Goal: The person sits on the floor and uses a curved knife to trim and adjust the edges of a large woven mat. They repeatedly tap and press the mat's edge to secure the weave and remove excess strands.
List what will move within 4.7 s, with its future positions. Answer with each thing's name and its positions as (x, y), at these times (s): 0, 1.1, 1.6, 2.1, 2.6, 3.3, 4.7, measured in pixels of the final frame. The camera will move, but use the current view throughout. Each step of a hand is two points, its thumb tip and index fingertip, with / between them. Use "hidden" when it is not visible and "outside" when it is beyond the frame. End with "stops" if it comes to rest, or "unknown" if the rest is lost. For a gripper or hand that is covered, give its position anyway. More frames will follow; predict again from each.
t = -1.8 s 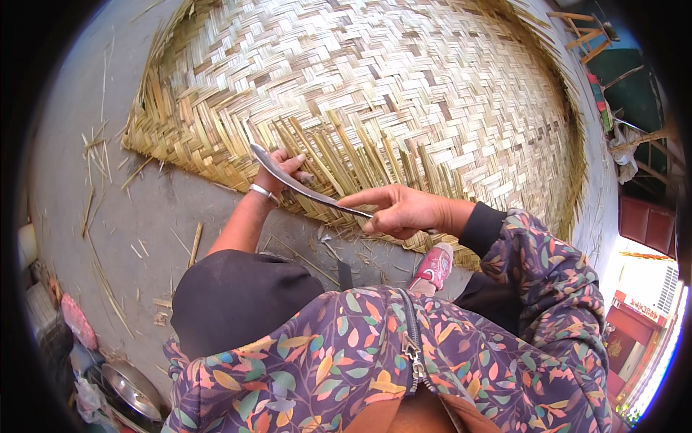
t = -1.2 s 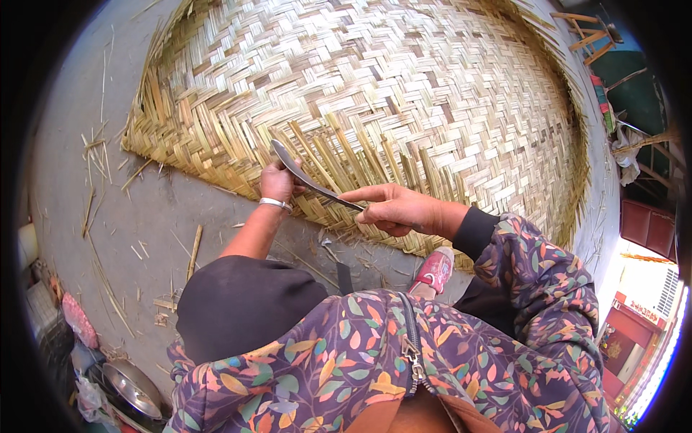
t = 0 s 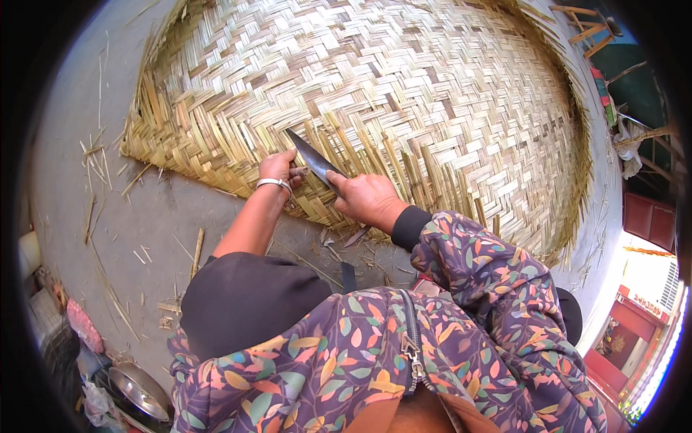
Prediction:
curved metal knife: (327, 171) (335, 240) (350, 186) (336, 174) (334, 173) (334, 174) (377, 199)
left hand: (294, 146)/(293, 155) (308, 150)/(309, 149) (301, 152)/(297, 157) (301, 148)/(300, 155) (300, 151)/(300, 155) (305, 151)/(303, 156) (322, 169)/(323, 164)
right hand: (342, 199)/(333, 176) (396, 273)/(360, 245) (376, 218)/(366, 194) (350, 203)/(338, 177) (351, 204)/(341, 180) (351, 203)/(341, 179) (420, 228)/(391, 209)

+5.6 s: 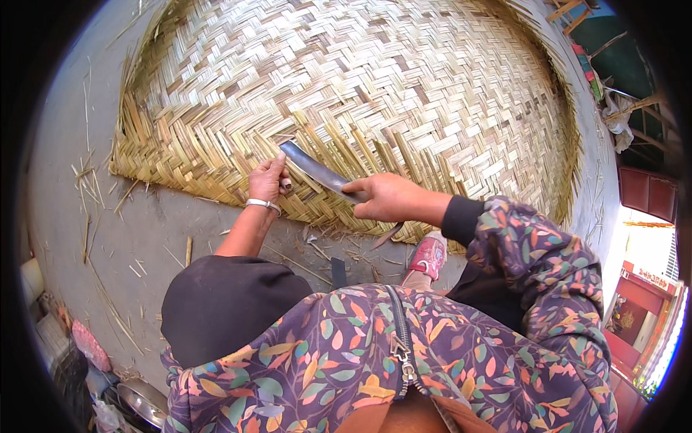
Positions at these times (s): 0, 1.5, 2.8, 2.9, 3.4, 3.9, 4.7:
curved metal knife: (336, 183) (346, 221) (339, 182) (338, 181) (403, 183) (366, 190) (353, 183)
left hand: (282, 151)/(283, 166) (308, 152)/(307, 150) (306, 154)/(305, 164) (312, 163)/(302, 175) (309, 157)/(300, 153) (325, 156)/(323, 159) (313, 153)/(311, 160)
right hand: (360, 214)/(351, 191) (404, 250)/(368, 224) (358, 214)/(346, 187) (360, 212)/(348, 187) (448, 227)/(424, 194) (412, 228)/(384, 201) (377, 216)/(363, 189)

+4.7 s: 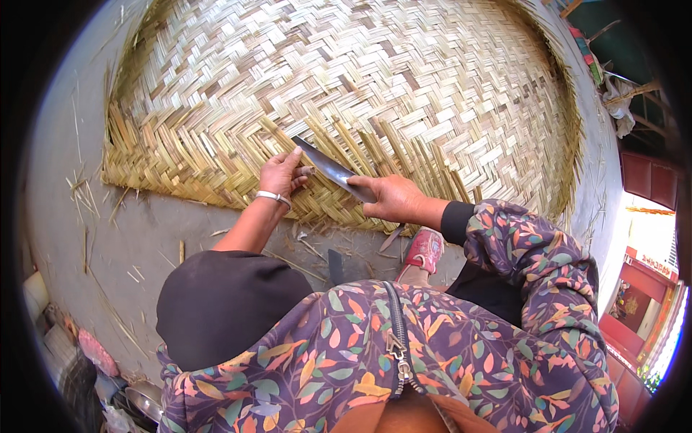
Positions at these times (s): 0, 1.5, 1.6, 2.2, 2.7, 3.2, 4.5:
curved metal knife: (342, 176) (377, 197) (363, 199) (305, 178) (223, 163) (181, 127) (259, 143)
left hand: (299, 148)/(297, 155) (299, 176)/(289, 173) (301, 210)/(288, 205) (266, 227)/(255, 232) (183, 206)/(175, 211) (142, 162)/(135, 166) (220, 151)/(215, 160)
right hand: (367, 210)/(353, 182) (428, 200)/(400, 195) (411, 190)/(385, 194) (344, 148)/(318, 164) (259, 136)/(238, 151) (209, 105)/(194, 115) (281, 170)/(279, 149)

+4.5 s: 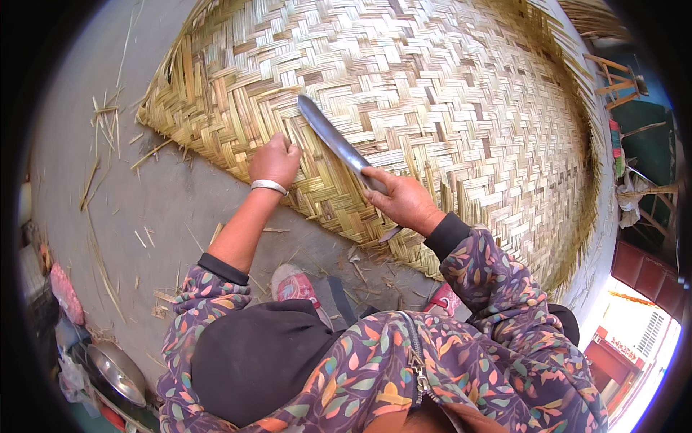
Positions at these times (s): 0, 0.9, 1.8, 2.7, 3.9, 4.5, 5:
curved metal knife: (350, 157) (267, 98) (351, 153) (586, 328) (517, 258) (517, 262) (523, 265)
left hand: (298, 145)/(286, 150) (301, 177)/(295, 176) (296, 175)/(290, 174) (401, 90)/(392, 86) (462, 279)/(479, 266) (470, 280)/(480, 273) (473, 276)/(487, 272)
right hand: (367, 194)/(367, 171) (308, 135)/(299, 121) (385, 176)/(370, 161) (567, 335)/(580, 331) (500, 280)/(514, 268) (505, 285)/(514, 271) (510, 292)/(518, 274)

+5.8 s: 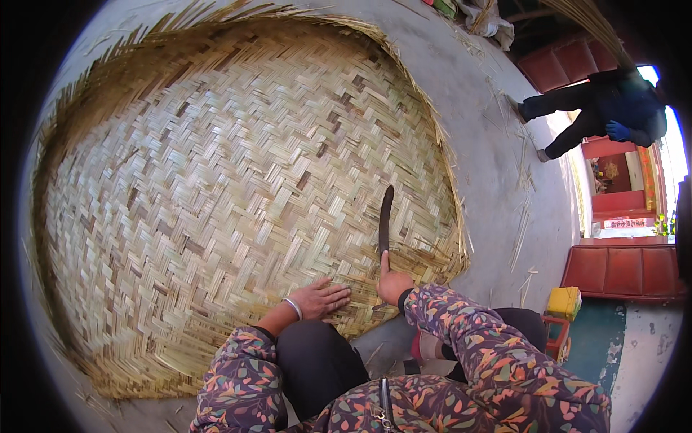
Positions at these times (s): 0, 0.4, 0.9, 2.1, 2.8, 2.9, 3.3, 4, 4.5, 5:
curved metal knife: (383, 241) (386, 237) (374, 240) (243, 386) (216, 359) (213, 358) (212, 353) (255, 353) (235, 370) (225, 357)
left hand: (333, 323)/(348, 298) (336, 321)/(351, 296) (199, 333)/(183, 328) (190, 338)/(191, 336) (180, 343)/(187, 340) (179, 339)/(184, 339) (179, 335)/(183, 346) (182, 334)/(183, 345) (185, 332)/(188, 330) (181, 340)/(187, 340)
right hand: (382, 281)/(390, 252) (382, 281)/(394, 248) (378, 268)/(374, 243) (286, 384)/(257, 378) (240, 365)/(231, 350) (238, 367)/(227, 351) (239, 363)/(232, 351) (291, 357)/(273, 344) (272, 373)/(248, 362) (251, 364)/(240, 348)

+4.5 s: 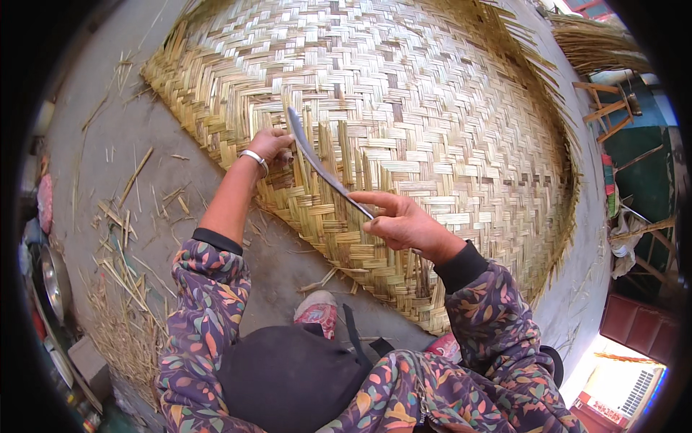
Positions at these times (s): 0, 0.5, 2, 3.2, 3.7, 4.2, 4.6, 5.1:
curved metal knife: (336, 186) (318, 178) (370, 182) (329, 184) (319, 174) (319, 174) (322, 170) (344, 199)
left hand: (293, 136)/(294, 139) (282, 134)/(281, 141) (293, 137)/(284, 132) (298, 139)/(294, 146) (300, 148)/(289, 156) (300, 145)/(291, 154) (304, 138)/(295, 151) (306, 159)/(286, 164)
right hand: (367, 228)/(350, 199) (334, 208)/(332, 194) (393, 235)/(382, 203) (342, 212)/(341, 199) (322, 206)/(325, 192) (325, 207)/(327, 194) (329, 199)/(328, 180) (364, 234)/(361, 224)

